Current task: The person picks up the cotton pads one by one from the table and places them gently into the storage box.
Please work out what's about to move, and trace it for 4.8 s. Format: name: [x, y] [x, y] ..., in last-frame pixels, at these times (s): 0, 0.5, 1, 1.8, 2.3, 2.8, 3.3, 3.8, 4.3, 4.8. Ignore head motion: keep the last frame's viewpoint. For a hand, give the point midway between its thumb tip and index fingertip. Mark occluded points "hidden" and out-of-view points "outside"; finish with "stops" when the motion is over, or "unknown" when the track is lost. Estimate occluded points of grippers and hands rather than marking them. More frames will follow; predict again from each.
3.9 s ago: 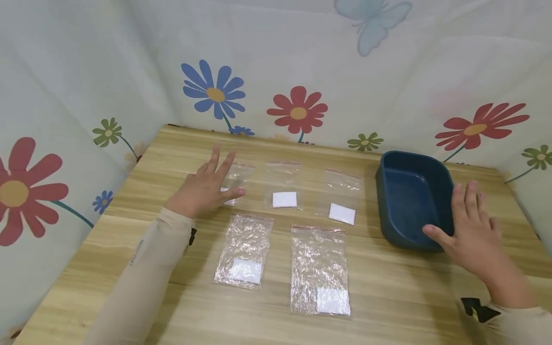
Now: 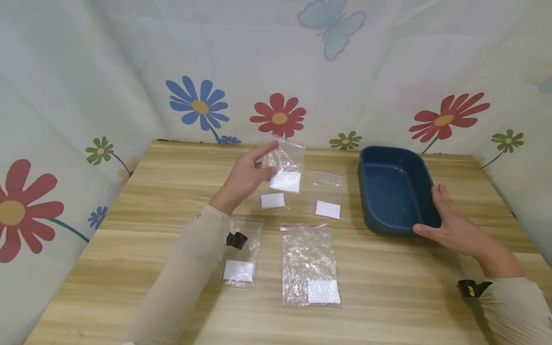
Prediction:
small clear zip bag with white cotton pad: [285, 167] [349, 170] [387, 176] [406, 182] [400, 197] [402, 202] [396, 199] stops
left hand: [273, 156] [333, 159] [371, 164] [388, 169] [389, 182] [391, 192] [396, 179] [318, 184] [258, 183] [257, 196]

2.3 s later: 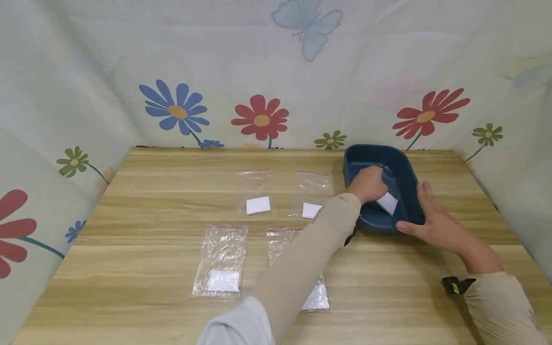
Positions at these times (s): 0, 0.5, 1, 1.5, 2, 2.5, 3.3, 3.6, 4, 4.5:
left hand: [375, 181] [377, 191] [381, 178] [302, 187] [241, 188] [241, 201] [239, 205] [240, 206] [240, 197] [244, 196]

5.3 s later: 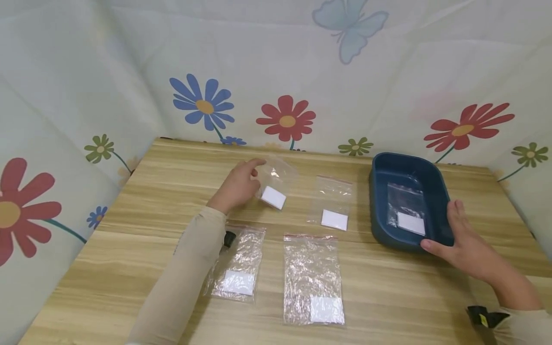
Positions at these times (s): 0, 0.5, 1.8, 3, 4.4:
small clear zip bag with white cotton pad: [276, 183] [265, 177] [276, 171] [359, 175] [413, 202]
left hand: [257, 173] [253, 177] [264, 165] [343, 163] [400, 191]

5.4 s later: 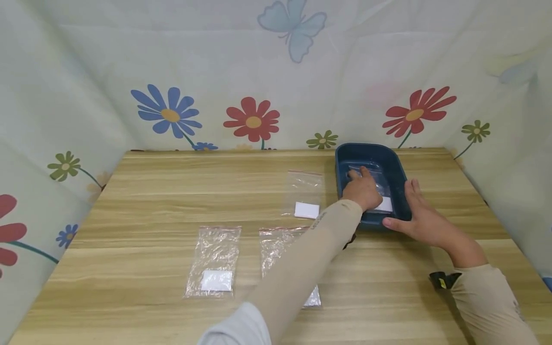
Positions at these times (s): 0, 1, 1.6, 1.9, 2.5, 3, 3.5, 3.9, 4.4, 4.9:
medium crinkled zip bag with white cotton pad: [214, 262] [214, 262] [214, 262] [214, 262] [214, 262] [210, 241] [215, 220] [214, 197] [205, 180] [188, 174]
left hand: [362, 180] [360, 177] [347, 167] [292, 179] [207, 224] [208, 215] [215, 193] [216, 191] [210, 183] [199, 175]

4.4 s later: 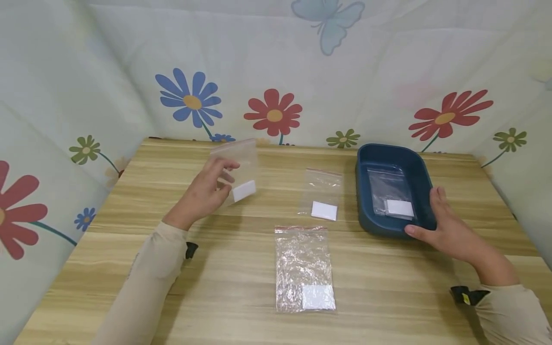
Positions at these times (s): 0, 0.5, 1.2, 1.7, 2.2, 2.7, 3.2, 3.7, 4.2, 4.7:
medium crinkled zip bag with white cotton pad: [236, 172] [218, 165] [240, 158] [278, 155] [361, 161] [399, 179] [399, 188] [401, 189] [402, 189] [393, 192]
left hand: [230, 176] [218, 167] [241, 166] [272, 161] [352, 161] [390, 173] [392, 179] [387, 175] [388, 175] [358, 182]

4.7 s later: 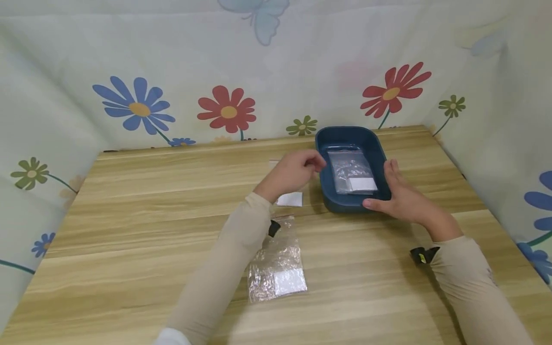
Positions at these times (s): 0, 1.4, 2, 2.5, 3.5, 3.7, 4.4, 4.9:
small clear zip bag with white cotton pad: [289, 194] [274, 175] [273, 171] [270, 171] [314, 154] [330, 155] [355, 163] [359, 148]
left hand: [313, 169] [261, 166] [263, 155] [263, 168] [297, 141] [310, 141] [337, 143] [344, 137]

